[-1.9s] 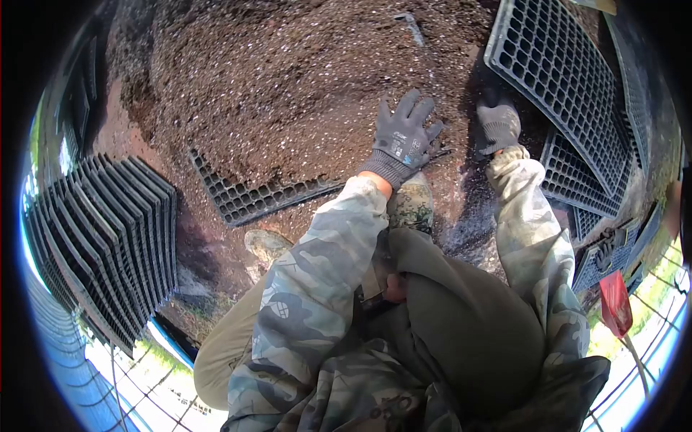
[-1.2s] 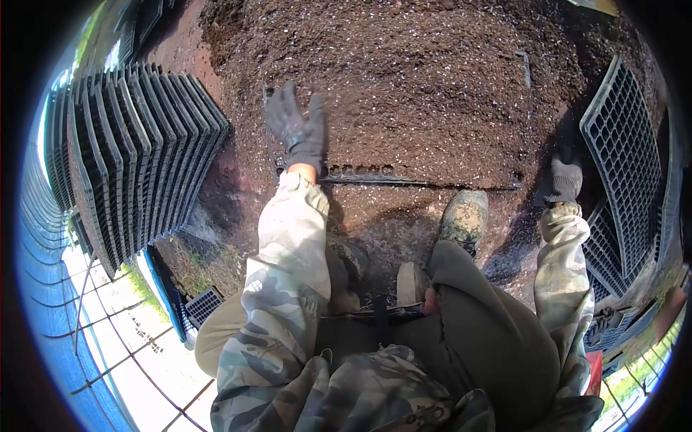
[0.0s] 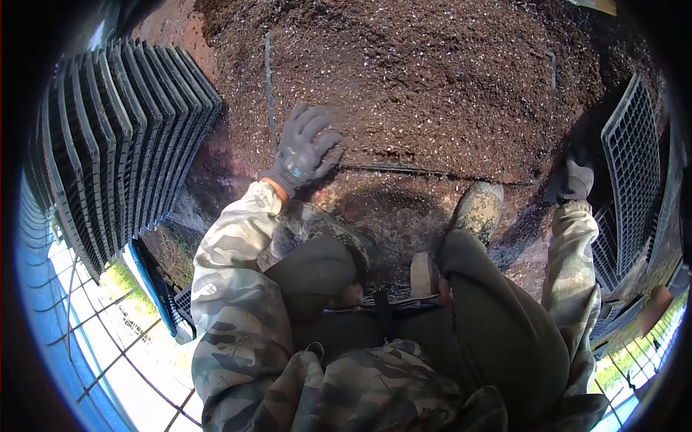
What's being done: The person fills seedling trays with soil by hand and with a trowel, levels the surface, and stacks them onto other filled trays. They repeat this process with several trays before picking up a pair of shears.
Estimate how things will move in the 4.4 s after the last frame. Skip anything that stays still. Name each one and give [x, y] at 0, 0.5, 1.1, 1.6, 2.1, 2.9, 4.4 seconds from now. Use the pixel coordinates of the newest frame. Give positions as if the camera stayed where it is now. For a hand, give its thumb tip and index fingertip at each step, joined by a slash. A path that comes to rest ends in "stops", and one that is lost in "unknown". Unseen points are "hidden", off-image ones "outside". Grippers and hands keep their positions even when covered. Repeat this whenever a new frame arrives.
flat rectangular trowel: [562, 162] [558, 166] [560, 161] [558, 160] [555, 156] [571, 159] [572, 108]
left hand: [338, 152]/[337, 136] [426, 174]/[437, 134] [318, 160]/[336, 136] [544, 182]/[554, 158] [558, 161]/[568, 139] [304, 31]/outside [263, 171]/[273, 159]
right hand: [566, 152]/[581, 162] [566, 152]/[579, 167] [566, 150]/[578, 157] [570, 152]/[576, 154] [562, 163]/[563, 170] [577, 165]/[577, 168] [575, 103]/[575, 102]

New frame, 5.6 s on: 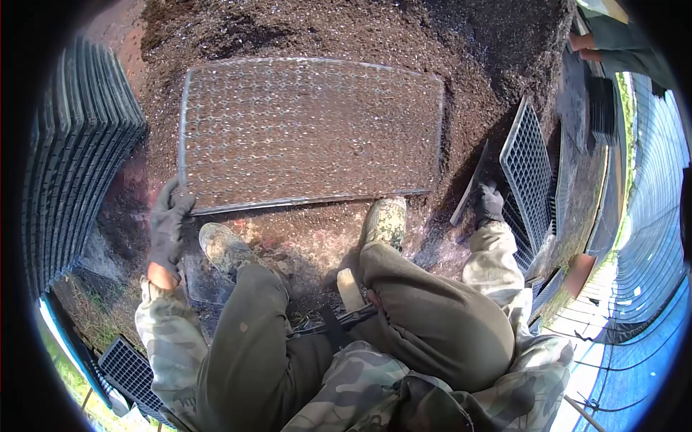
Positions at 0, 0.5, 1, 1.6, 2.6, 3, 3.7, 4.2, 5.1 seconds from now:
black seedling tray: [314, 132] [283, 138] [293, 141] [281, 144] [281, 144] [281, 144] [281, 144] [292, 150] hidden
left hand: [193, 202]/[188, 183] [166, 211]/[162, 202] [188, 86]/[186, 76] [381, 102]/[395, 78] [313, 216]/[304, 174] [286, 213]/[276, 172] [160, 216]/[152, 208] [166, 244]/[161, 232] unknown
right hand: [478, 182]/[480, 183] [409, 176]/[411, 164] [404, 139]/[407, 131] [404, 123]/[419, 103] [309, 219]/[310, 172] [311, 211]/[309, 172] [425, 185]/[436, 169] [443, 203]/[442, 194] unknown

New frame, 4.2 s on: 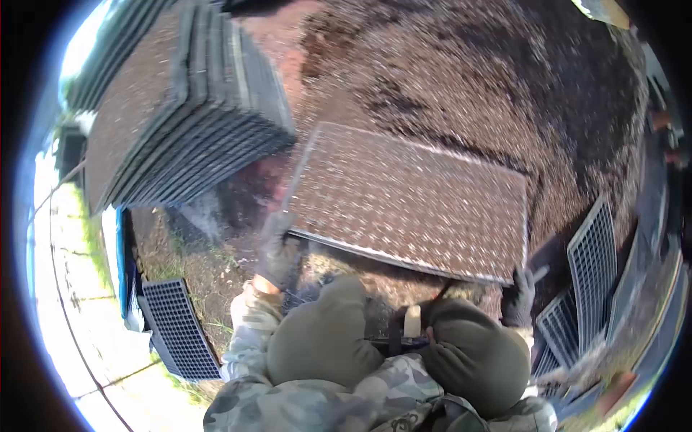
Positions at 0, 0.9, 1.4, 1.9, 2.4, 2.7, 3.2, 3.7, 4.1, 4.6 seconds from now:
black seedling tray: [411, 201] [92, 109] [121, 107] [131, 114] [131, 101] [125, 89] stops
black seedling tray: [592, 270] [592, 270] [592, 270] [592, 270] [592, 270] [592, 270] [604, 280] [580, 168] [454, 143] [414, 216]
flat rectangular trowel: [538, 265] [538, 265] [538, 265] [538, 265] [538, 265] [538, 265] [538, 265] [538, 265] [538, 265] [539, 279]
left hand: [293, 229]/[294, 219] [50, 223]/[52, 213] [72, 208]/[77, 198] [95, 215]/[87, 206] [105, 207]/[105, 202] [183, 230]/[186, 221] [353, 116]/[368, 103] [604, 189]/[596, 204] [396, 146]/[399, 121] [344, 201]/[357, 201]
right hand: [510, 275]/[511, 267] [119, 18]/[133, 16] [127, 82]/[167, 83] [138, 91]/[175, 84] [184, 78]/[228, 65] [562, 242]/[552, 242] [616, 301]/[607, 296] [583, 236]/[576, 208] [553, 292]/[559, 297] [542, 276]/[550, 280]

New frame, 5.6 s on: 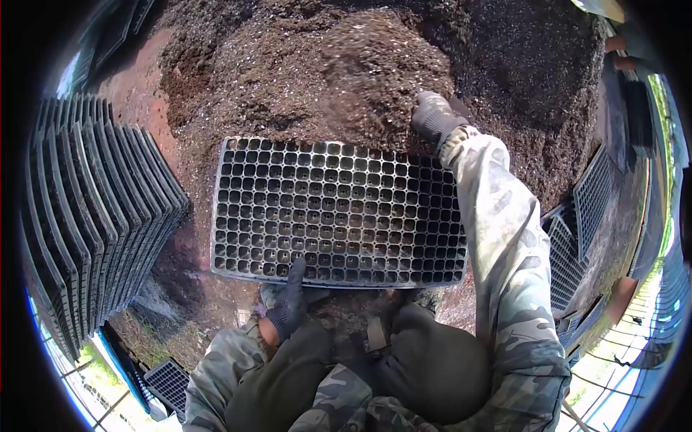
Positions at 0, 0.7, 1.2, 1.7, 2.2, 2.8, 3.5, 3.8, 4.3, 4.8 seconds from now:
flat rectangular trowel: [446, 106] [365, 26] [276, 35] [328, 102] [438, 179] [505, 227] [506, 219] stops
left hand: [296, 261]/[312, 262] [308, 277]/[309, 268] [298, 260]/[315, 270] [307, 269]/[317, 265] [303, 288]/[311, 282] [311, 259]/[297, 243] [280, 228]/[281, 214] [270, 227]/[272, 220] [258, 237]/[260, 228] [257, 243]/[260, 226]
right hand: [418, 118]/[420, 108] [368, 58]/[364, 41] [293, 60]/[274, 49] [355, 141]/[337, 124] [441, 214]/[436, 195] [493, 241]/[498, 229] [495, 242]/[499, 226] [496, 233]/[498, 227] [500, 228]/[503, 228] [501, 229]/[504, 228]

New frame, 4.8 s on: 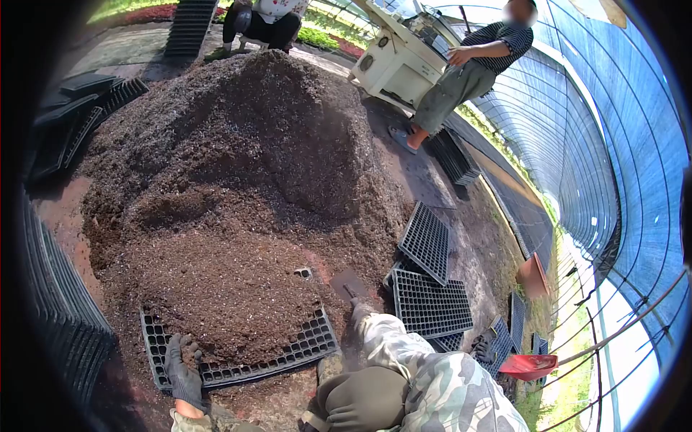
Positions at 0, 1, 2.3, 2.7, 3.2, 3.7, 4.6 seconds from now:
left hand: [178, 343]/[177, 334] [194, 351]/[191, 342] [240, 320]/[237, 296] [179, 338]/[164, 318] [224, 320]/[208, 293] [175, 363]/[160, 345] [260, 359]/[258, 349]
right hand: [353, 300]/[357, 301] [353, 303]/[356, 302] [264, 270]/[258, 257] [272, 307]/[274, 284] [228, 326]/[218, 298] [273, 319]/[268, 297] [288, 339]/[284, 317]

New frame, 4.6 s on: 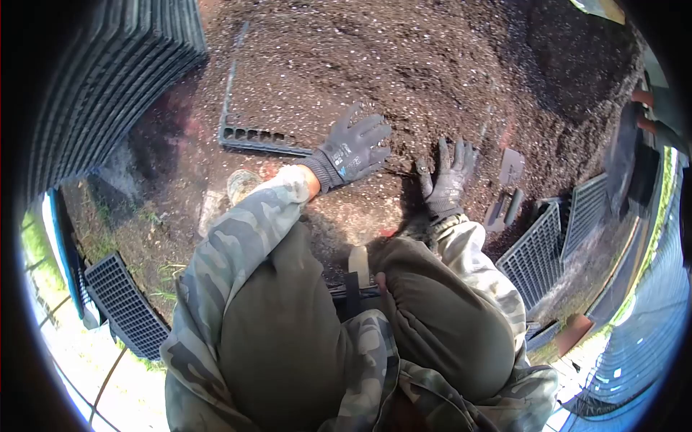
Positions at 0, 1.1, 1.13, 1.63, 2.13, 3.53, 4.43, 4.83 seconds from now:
flat rectangular trowel: [506, 190] [506, 190] [506, 190] [505, 186] [516, 168] [482, 100] [339, 45] [508, 137]
left hand: [373, 162]/[381, 150] [276, 122]/[269, 94] [286, 124]/[279, 94] [379, 126]/[388, 112] [361, 131]/[385, 103] [226, 131]/[220, 119] [226, 146]/[224, 131] [221, 136]/[223, 131]
right hand: [423, 165]/[442, 140] [462, 156]/[478, 142] [463, 154]/[480, 140] [503, 198]/[522, 191] [519, 182]/[514, 186] [497, 101]/[485, 109] [336, 38]/[337, 51] [509, 128]/[502, 130]

